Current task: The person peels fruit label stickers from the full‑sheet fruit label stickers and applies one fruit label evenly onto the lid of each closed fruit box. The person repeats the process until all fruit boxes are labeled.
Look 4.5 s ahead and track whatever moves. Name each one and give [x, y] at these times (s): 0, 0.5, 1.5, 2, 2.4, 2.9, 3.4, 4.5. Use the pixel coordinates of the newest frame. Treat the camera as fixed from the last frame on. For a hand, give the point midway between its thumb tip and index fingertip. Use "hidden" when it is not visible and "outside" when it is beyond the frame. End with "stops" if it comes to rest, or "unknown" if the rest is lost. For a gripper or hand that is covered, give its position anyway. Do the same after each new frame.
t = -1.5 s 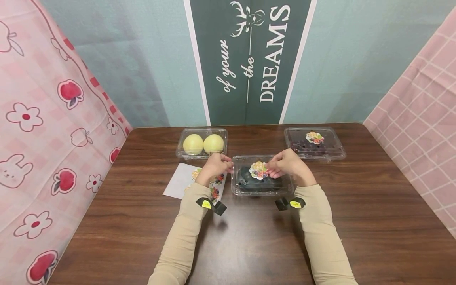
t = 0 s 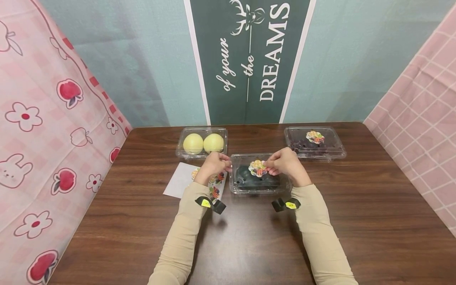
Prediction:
right hand: [270, 166] [271, 165] [271, 167] [272, 167] [272, 166] [269, 159] [262, 167] [265, 173]

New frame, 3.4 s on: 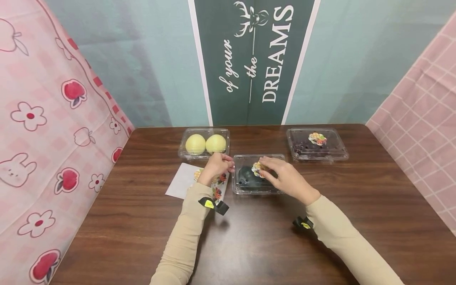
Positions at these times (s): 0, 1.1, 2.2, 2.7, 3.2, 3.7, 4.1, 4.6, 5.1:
right hand: [265, 168] [267, 174] [264, 179] [269, 177] [264, 179] [261, 182] [265, 183] [270, 183] [269, 182]

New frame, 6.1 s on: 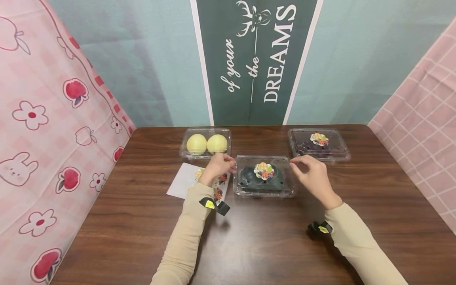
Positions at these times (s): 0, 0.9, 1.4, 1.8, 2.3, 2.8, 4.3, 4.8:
round colorful fruit sticker: [264, 171] [264, 171] [264, 169] [265, 165] [266, 161] [266, 161] [264, 149] [264, 147]
clear box of dark green fruit: [264, 177] [264, 177] [264, 176] [265, 170] [266, 166] [266, 166] [264, 154] [264, 153]
left hand: [240, 163] [237, 168] [239, 167] [240, 163] [241, 160] [240, 174] [242, 163] [244, 165]
right hand: [298, 164] [300, 173] [300, 173] [300, 167] [299, 163] [302, 178] [297, 165] [296, 166]

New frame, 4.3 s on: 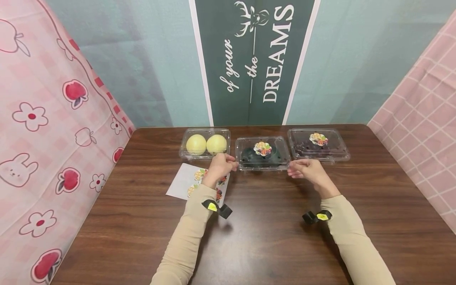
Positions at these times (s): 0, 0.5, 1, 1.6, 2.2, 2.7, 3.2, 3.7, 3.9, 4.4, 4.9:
round colorful fruit sticker: [263, 149] [263, 147] [262, 142] stops
clear box of dark green fruit: [263, 154] [263, 153] [262, 148] stops
left hand: [241, 163] [243, 165] [242, 159] [242, 155] [241, 155] [240, 156] [236, 155] [228, 151] [223, 149] [203, 145] [188, 146]
right hand: [297, 165] [296, 166] [293, 163] [291, 159] [291, 158] [287, 161] [273, 167] [252, 174] [245, 175] [236, 177] [229, 176]

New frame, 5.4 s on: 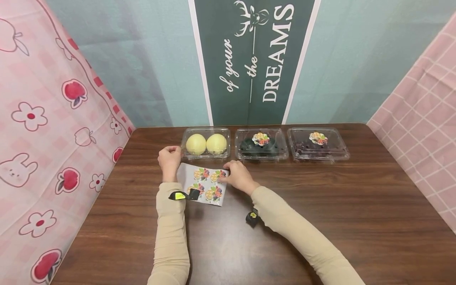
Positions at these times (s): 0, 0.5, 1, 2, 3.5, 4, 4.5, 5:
white sheet of fruit stickers: [197, 183] [204, 185] [212, 190] [238, 190] [264, 190] [275, 192] [293, 194] [309, 193]
right hand: [224, 175] [228, 180] [236, 185] [262, 185] [283, 181] [295, 188] [314, 191] [331, 190]

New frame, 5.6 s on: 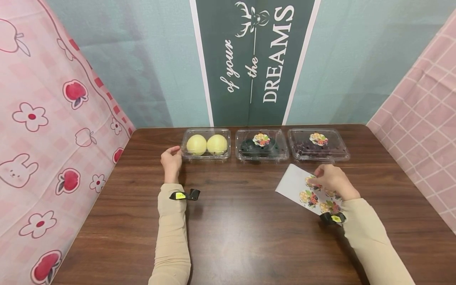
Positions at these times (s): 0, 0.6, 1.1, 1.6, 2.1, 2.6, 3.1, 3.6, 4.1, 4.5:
clear box of two yellow fruits: [207, 144] [207, 144] [207, 144] [207, 144] [207, 144] [206, 148] [205, 154] [204, 159] [205, 158] [205, 163]
left hand: [183, 149] [183, 149] [183, 148] [183, 148] [184, 149] [182, 153] [181, 158] [179, 161] [181, 155] [182, 158]
right hand: [320, 181] [276, 176] [243, 170] [230, 159] [229, 155] [228, 162] [229, 169] [230, 172] [232, 167] [234, 174]

